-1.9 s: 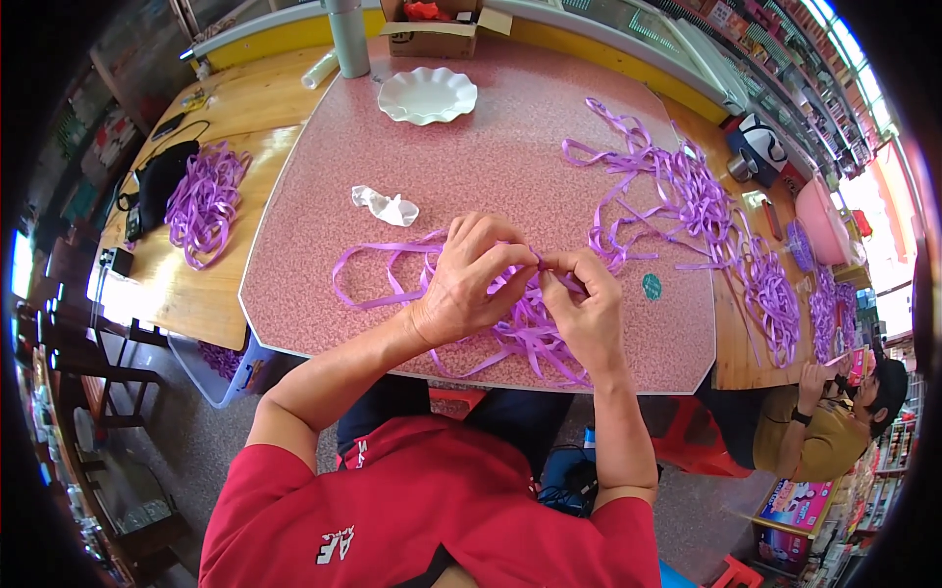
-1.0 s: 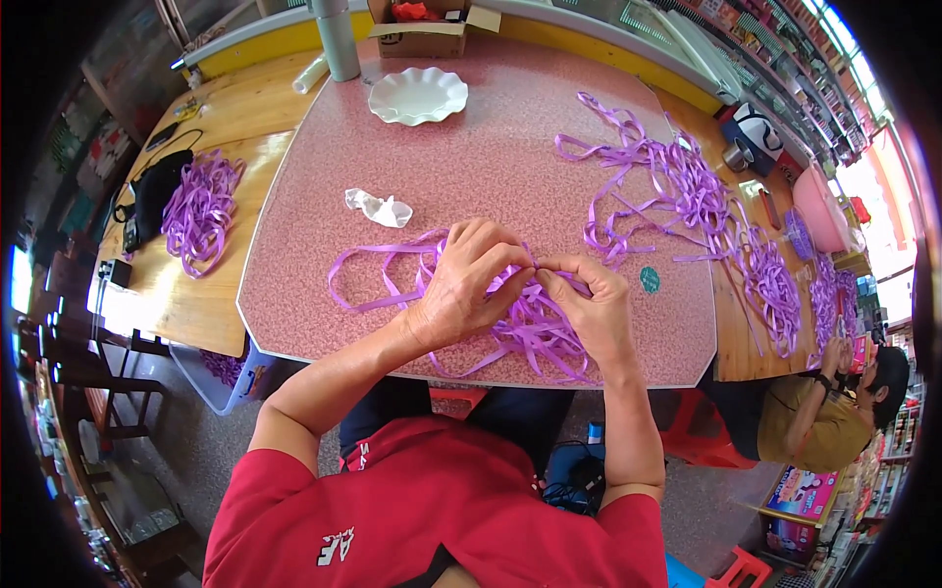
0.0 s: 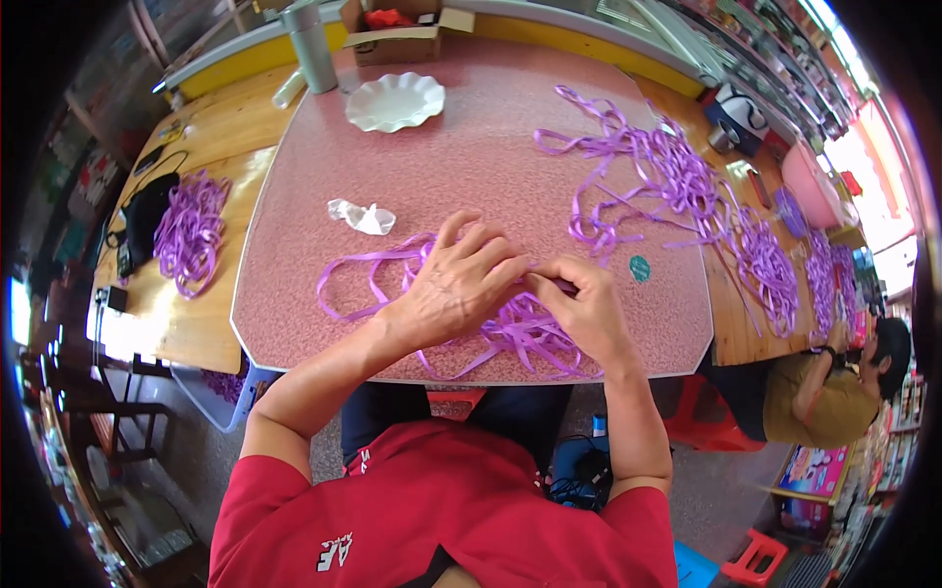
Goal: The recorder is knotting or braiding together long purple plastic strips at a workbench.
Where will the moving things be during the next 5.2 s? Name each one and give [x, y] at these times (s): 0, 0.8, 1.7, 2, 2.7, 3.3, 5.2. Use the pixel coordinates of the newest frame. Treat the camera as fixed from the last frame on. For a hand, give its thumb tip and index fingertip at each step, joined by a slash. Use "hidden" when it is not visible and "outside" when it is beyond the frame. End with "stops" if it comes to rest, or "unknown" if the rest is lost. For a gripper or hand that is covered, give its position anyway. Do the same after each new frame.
purple ribbon strip: [527, 275] [541, 258] [509, 253] [514, 274] [492, 258] [505, 261] [513, 250]
left hand: [512, 283]/[517, 267] [560, 298]/[568, 269] [406, 235]/[410, 234] [498, 273]/[502, 270] [465, 211]/[476, 250] [505, 258]/[493, 277] [511, 277]/[508, 262]
right hand: [532, 279]/[531, 274] [581, 266]/[572, 271] [726, 276]/[726, 271] [512, 279]/[517, 235] [514, 266]/[513, 255] [511, 274]/[507, 263] [518, 256]/[511, 260]

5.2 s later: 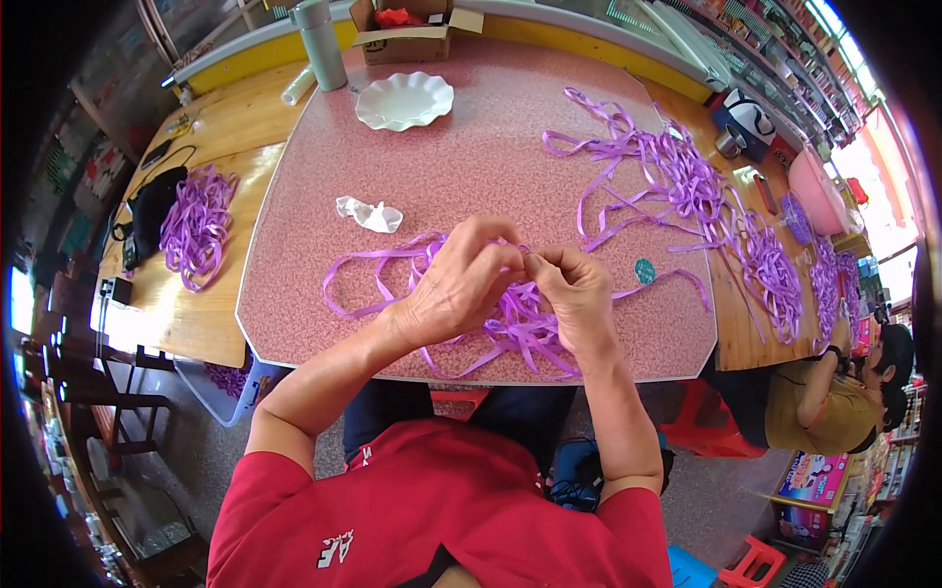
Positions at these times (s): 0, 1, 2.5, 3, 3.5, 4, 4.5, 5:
purple ribbon strip: [524, 251] [524, 243] [531, 245] [528, 242] [529, 244] [534, 258] [541, 262] [489, 287]
left hand: [521, 278]/[519, 262] [516, 249]/[519, 244] [514, 259]/[528, 243] [516, 254]/[519, 241] [519, 253]/[512, 240] [521, 264]/[517, 249] [536, 275]/[538, 244] [477, 290]/[474, 284]
right hand: [528, 257]/[521, 262] [536, 258]/[533, 248] [542, 241]/[534, 253] unknown

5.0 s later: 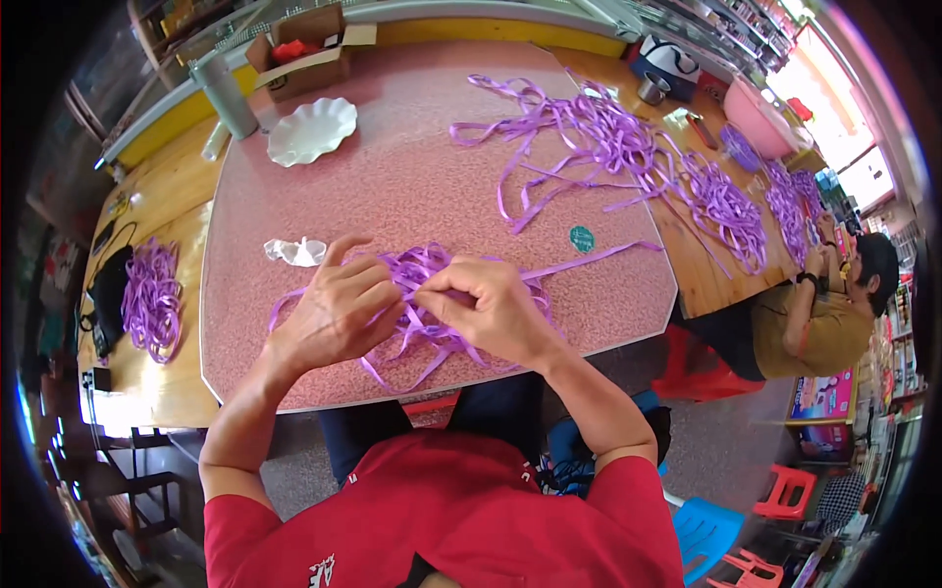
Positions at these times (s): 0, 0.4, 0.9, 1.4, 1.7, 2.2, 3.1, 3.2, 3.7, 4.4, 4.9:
purple ribbon strip: [409, 297] [393, 304] [410, 292] [403, 295] [412, 281] [410, 288] [462, 303] [458, 306] [409, 263] [536, 265] [544, 280]
left hand: [400, 302]/[394, 298] [377, 322]/[377, 310] [399, 305]/[389, 292] [400, 296]/[386, 285] [366, 319]/[357, 314] [356, 309]/[345, 306] [441, 321]/[462, 285] [438, 324]/[458, 291] [303, 269]/[303, 259] [208, 218]/[201, 207] [551, 304]/[575, 306]
right hand: [426, 298]/[427, 292] [409, 307]/[409, 305] [427, 290]/[433, 288] [421, 293]/[422, 289] [475, 262]/[475, 250] [477, 291]/[480, 275] [464, 308]/[454, 303] [462, 312]/[452, 306] [531, 269]/[527, 265] [635, 247]/[629, 254] [563, 295]/[565, 273]

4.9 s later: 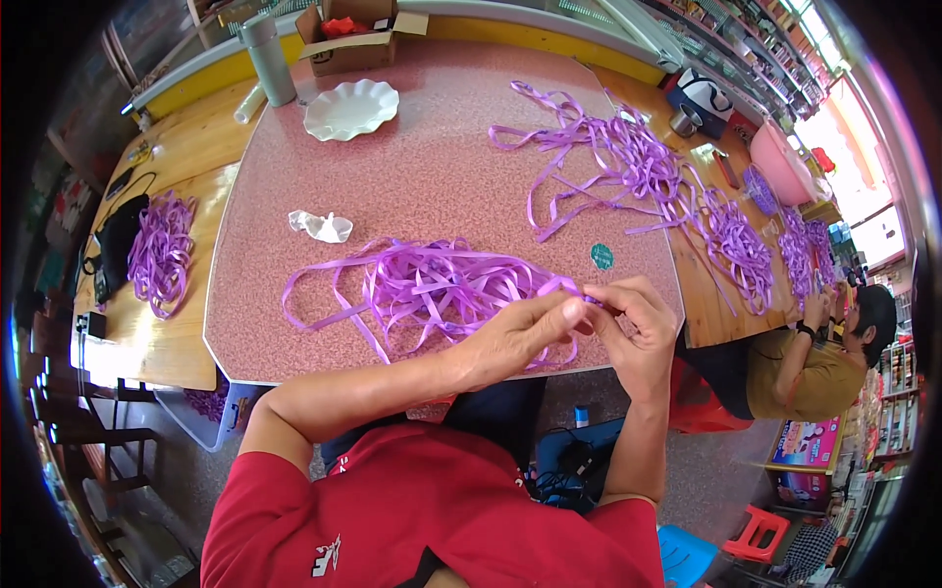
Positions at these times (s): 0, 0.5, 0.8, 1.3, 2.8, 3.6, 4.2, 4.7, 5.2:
purple ribbon strip: [571, 290] [556, 283] [552, 282] [551, 289] [585, 306] [506, 227] [483, 244] [499, 251] [500, 256]
left hand: [577, 313]/[595, 319] [558, 289]/[569, 294] [556, 289]/[565, 287] [550, 287]/[560, 296] [573, 305]/[607, 297] [343, 155]/[360, 147] [481, 248]/[495, 243] [490, 271]/[495, 261] [471, 250]/[480, 251]
right hand: [586, 307]/[592, 286] [578, 308]/[587, 283] [581, 307]/[587, 293] [574, 310]/[580, 305] [594, 327]/[601, 310] [723, 331]/[718, 326] [554, 256]/[545, 245] [496, 260]/[497, 249] [510, 274]/[510, 241]

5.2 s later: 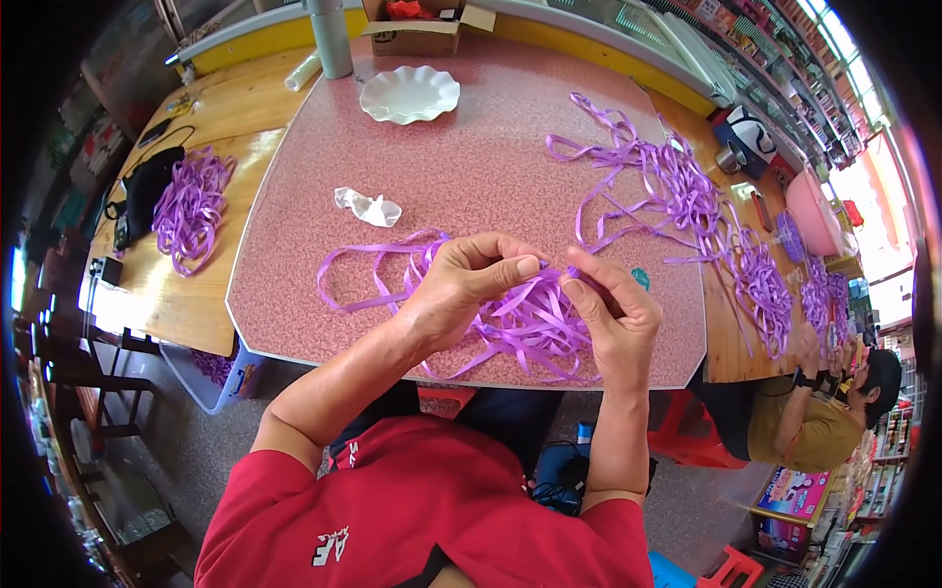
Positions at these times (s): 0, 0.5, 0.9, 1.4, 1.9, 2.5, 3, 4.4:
purple ribbon strip: [556, 269] [551, 274] [546, 275] [551, 280] [552, 279] [549, 277] [548, 284] [530, 290]
left hand: [530, 258]/[537, 260] [532, 272]/[536, 275] [532, 270]/[536, 270] [534, 276]/[537, 280] [536, 280]/[536, 283] [540, 289]/[539, 290] [533, 280]/[539, 279] [516, 288]/[522, 279]
right hand: [563, 288]/[569, 256] [551, 287]/[554, 260] [545, 288]/[547, 262] [552, 292]/[562, 279] [559, 292]/[564, 279] [555, 294]/[554, 283] [541, 296]/[551, 276] [529, 304]/[542, 283]

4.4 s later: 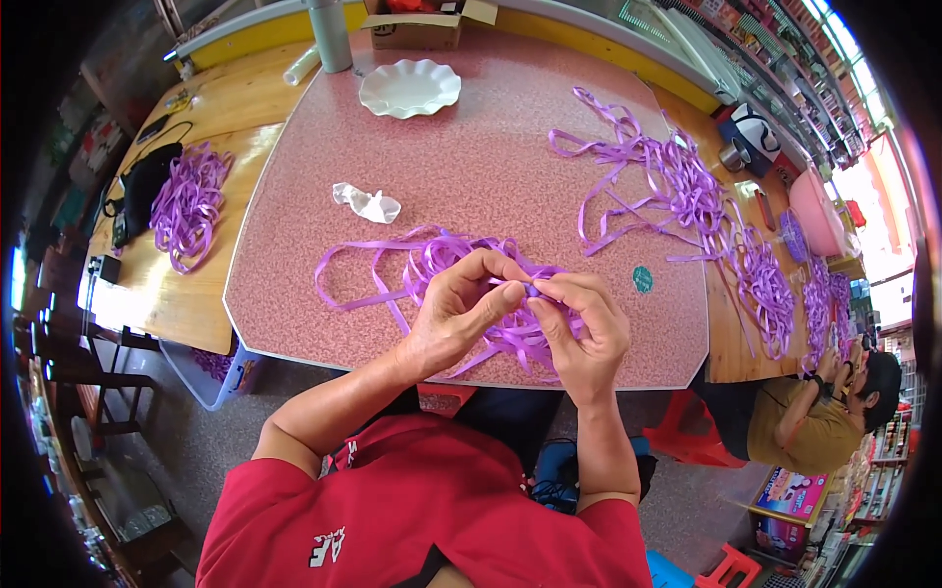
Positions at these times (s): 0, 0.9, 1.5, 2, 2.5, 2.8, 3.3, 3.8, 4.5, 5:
purple ribbon strip: hidden hidden [647, 227] [659, 233] [687, 254] [693, 267] [664, 268] [649, 261] [648, 258] [643, 252]
left hand: [517, 288]/[523, 278] [533, 315]/[523, 313] [504, 294]/[510, 273] [560, 283]/[571, 252] [553, 276]/[560, 261] [574, 264]/[592, 232] [536, 220]/[540, 207] [525, 223]/[529, 211] [534, 235]/[540, 221] [526, 222]/[520, 218]
right hand: [530, 304]/[544, 283] [527, 324]/[536, 308] [591, 253]/[597, 245] [584, 255]/[584, 250] [612, 246]/[612, 244] [585, 252]/[581, 249] [546, 237]/[545, 219] [536, 237]/[540, 229] [556, 229]/[561, 224] [552, 234]/[555, 225]

